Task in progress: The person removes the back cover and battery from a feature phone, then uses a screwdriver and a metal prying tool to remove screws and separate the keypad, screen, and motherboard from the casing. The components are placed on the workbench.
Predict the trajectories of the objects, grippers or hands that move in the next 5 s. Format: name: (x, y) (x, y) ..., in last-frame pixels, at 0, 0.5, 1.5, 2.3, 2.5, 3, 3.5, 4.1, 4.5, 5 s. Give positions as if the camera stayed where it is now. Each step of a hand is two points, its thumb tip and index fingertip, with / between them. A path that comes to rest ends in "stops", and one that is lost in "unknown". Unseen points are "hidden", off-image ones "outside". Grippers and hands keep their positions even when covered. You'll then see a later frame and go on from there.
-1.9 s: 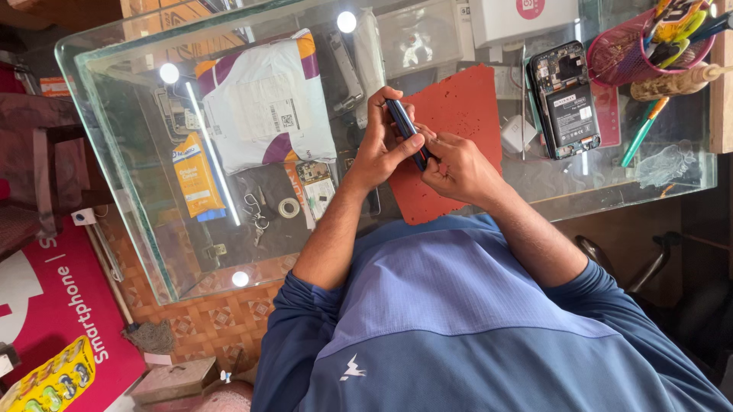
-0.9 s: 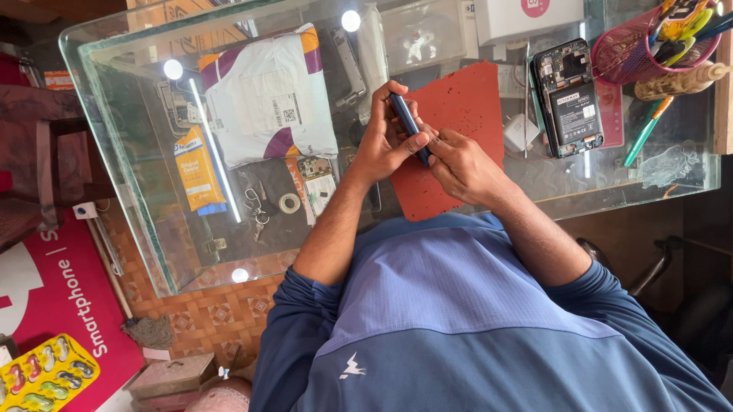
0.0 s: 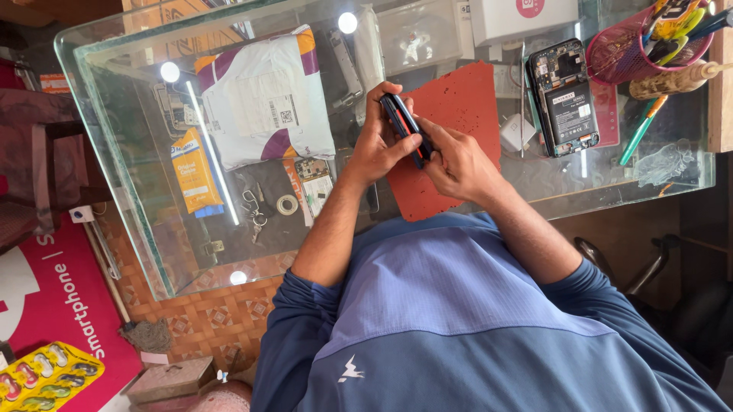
black feature phone body: (402, 129) (406, 135) (414, 132) (388, 130) (379, 133) (379, 129) (382, 129) (395, 133) (414, 138) (403, 132)
blue phone back cover: (413, 128) (512, 88) (509, 79) stops
red phone battery: (404, 126) (406, 140) (417, 163) (511, 78) stops
red work mat: (450, 129) (450, 129) (450, 129) (450, 129) (450, 129) (450, 129) (416, 136) (401, 134) stops
small yellow SIM card: hidden hidden (416, 140) (392, 132) (383, 134) (385, 130) (388, 130) (399, 136) hidden hidden
left hand: (418, 142)/(396, 88) (411, 125)/(405, 81) (386, 116)/(418, 91) (360, 108)/(382, 80) (351, 110)/(372, 84) (346, 106)/(368, 78) (350, 108)/(371, 76) (370, 110)/(391, 79) (418, 150)/(431, 122) (389, 138)/(395, 93)
right hand: (436, 160)/(416, 113) (523, 109)/(532, 91) (419, 173)/(439, 148) (477, 112)/(495, 82) (480, 110)/(487, 84) (480, 118)/(490, 94) (440, 151)/(459, 124) (405, 180)/(410, 156) (442, 149)/(424, 142) (421, 146)/(408, 140)

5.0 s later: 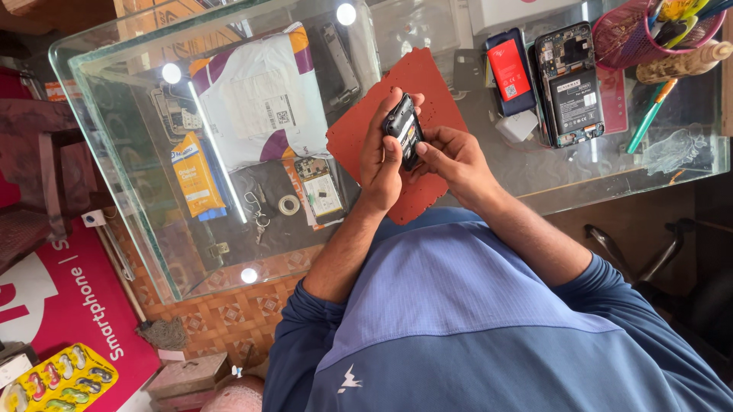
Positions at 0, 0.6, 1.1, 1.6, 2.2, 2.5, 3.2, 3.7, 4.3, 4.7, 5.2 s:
black feature phone body: (404, 132) (408, 134) (415, 126) (436, 154) (440, 126) (444, 129) (448, 111) (412, 115) (415, 123) (412, 130) (414, 133)
left hand: (390, 140)/(395, 93) (406, 146)/(403, 97) (418, 145)/(413, 101) (446, 190)/(436, 174) (435, 158)/(409, 120) (436, 160)/(415, 121) (413, 149)/(428, 121) (408, 145)/(389, 108) (399, 135)/(396, 112) (403, 134)/(397, 121) (407, 136)/(400, 127)
right hand: (424, 145)/(410, 139) (417, 152)/(420, 142) (417, 149)/(422, 144) (463, 120)/(422, 122) (466, 115)/(459, 88) (460, 114)/(469, 86) (470, 113)/(428, 115) (538, 105)/(508, 91) (538, 106)/(531, 81) (435, 136)/(448, 98) (434, 142)/(447, 105)

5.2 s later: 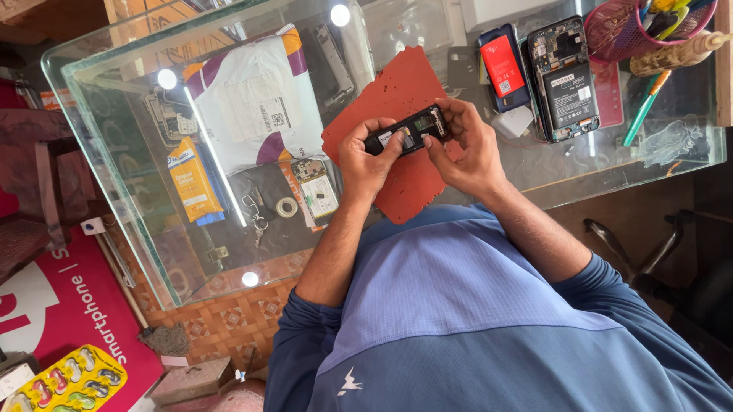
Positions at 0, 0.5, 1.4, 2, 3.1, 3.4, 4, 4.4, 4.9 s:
black feature phone body: (408, 130) (414, 140) (449, 127) (405, 128) (408, 138) (410, 139) (409, 139) (408, 139) (397, 142)
small yellow SIM card: hidden hidden (461, 148) (519, 97) stops
orange screwdriver: (661, 81) (661, 81) (661, 81) (661, 81) (661, 81) (665, 83) (724, 67) (615, 89) (435, 126)
left hand: (401, 134)/(393, 125) (404, 136)/(407, 128) (427, 158)/(434, 143) (390, 136)/(387, 119) (390, 134)/(396, 122) (402, 140)/(401, 124) (421, 160)/(420, 130) (418, 161)/(419, 132) (389, 176)/(346, 130)
right hand: (428, 139)/(439, 102) (421, 135)/(427, 123) (482, 101)/(440, 106) (581, 91)/(558, 46) (550, 109)/(551, 100) (660, 99)/(667, 104) (711, 84)/(711, 78) unknown

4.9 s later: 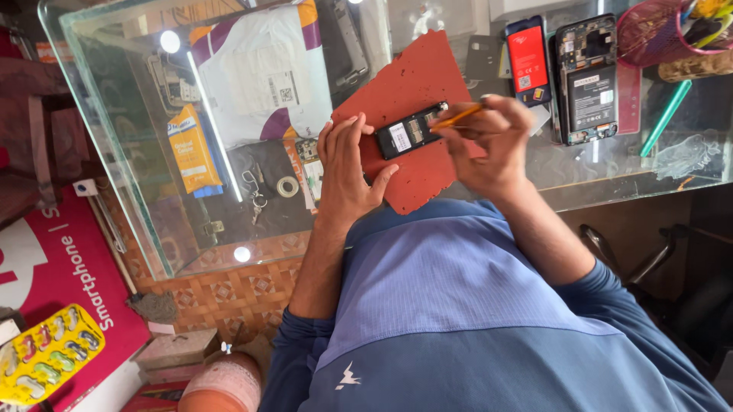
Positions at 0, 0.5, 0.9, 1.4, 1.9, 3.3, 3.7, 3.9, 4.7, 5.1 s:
orange screwdriver: (460, 116) (392, 117) (365, 134) (365, 129) (367, 125) (369, 120) (388, 114) (400, 126) (377, 159) (376, 148)
left hand: (399, 165)/(361, 113) (396, 160)/(365, 127) (394, 161)/(367, 128) (392, 160)/(350, 119) (393, 158)/(347, 119) (393, 160)/(350, 119) (394, 159)/(355, 121) (396, 161)/(362, 121) (389, 155)/(368, 119) (385, 155)/(369, 120)
right hand: (449, 131)/(490, 101) (396, 129)/(409, 105) (378, 143)/(376, 133) (375, 132)/(376, 114) (377, 132)/(372, 117) (384, 133)/(382, 110) (401, 123)/(403, 95) (405, 140)/(420, 109) (386, 170)/(373, 166) (383, 161)/(372, 151)

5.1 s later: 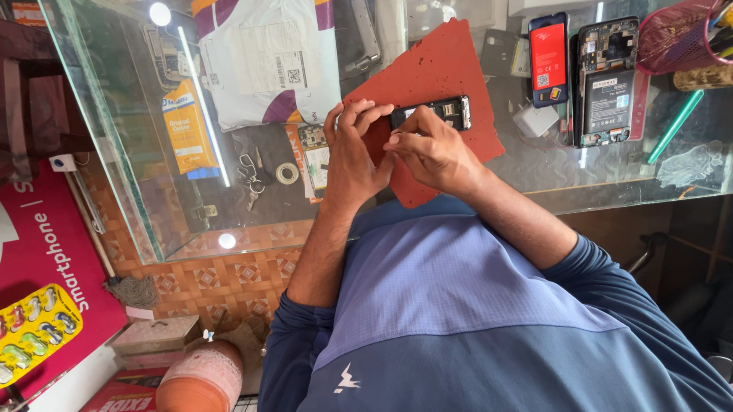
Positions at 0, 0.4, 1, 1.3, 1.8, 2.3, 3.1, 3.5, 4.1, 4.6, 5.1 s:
orange screwdriver: (396, 136) (397, 136) (408, 136) (404, 137) (408, 191) (494, 122) (460, 121) (453, 138) (450, 144) (448, 138) (450, 131)
left hand: (395, 145)/(382, 107) (396, 144)/(382, 106) (395, 147)/(371, 107) (393, 146)/(374, 108) (388, 147)/(372, 107) (410, 143)/(395, 108) stops
right hand: (393, 151)/(387, 140) (398, 149)/(387, 137) (399, 146)/(402, 128) (398, 154)/(400, 134) (400, 177)/(385, 163) (470, 126)/(482, 103) (447, 136)/(478, 115) (437, 142)/(461, 136) (439, 147)/(451, 142) (439, 147)/(452, 137) (442, 136)/(457, 121)

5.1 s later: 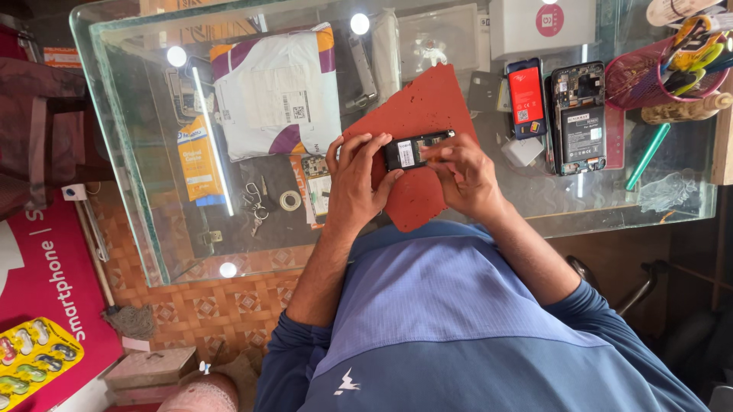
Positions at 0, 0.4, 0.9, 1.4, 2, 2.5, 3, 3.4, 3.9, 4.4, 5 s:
black feature phone body: (419, 151) (418, 153) (420, 154) (420, 154) (421, 152) (421, 154) (420, 155) (419, 157) (402, 149) (406, 142) (406, 144)
orange screwdriver: (439, 159) (438, 161) (459, 133) (436, 135) (437, 125) (434, 134) (432, 131) (432, 134) (404, 177) (415, 179) (427, 179)
left hand: (402, 171)/(384, 136) (401, 173)/(384, 137) (402, 175)/(386, 139) (402, 176)/(387, 141) (402, 174)/(385, 140) (403, 176)/(384, 140) (417, 177)/(395, 132) (429, 168)/(405, 109) (404, 159)/(396, 111) (416, 162)/(409, 128) (420, 162)/(408, 126)
right hand: (432, 164)/(444, 151) (436, 167)/(443, 156) (452, 147)/(477, 125) (432, 141)/(443, 127) (424, 135)/(435, 120) (432, 144)/(439, 124) (423, 142)/(436, 118) (427, 144)/(435, 121) (420, 159)/(395, 137) (432, 196)/(414, 181) (447, 179)/(446, 169)

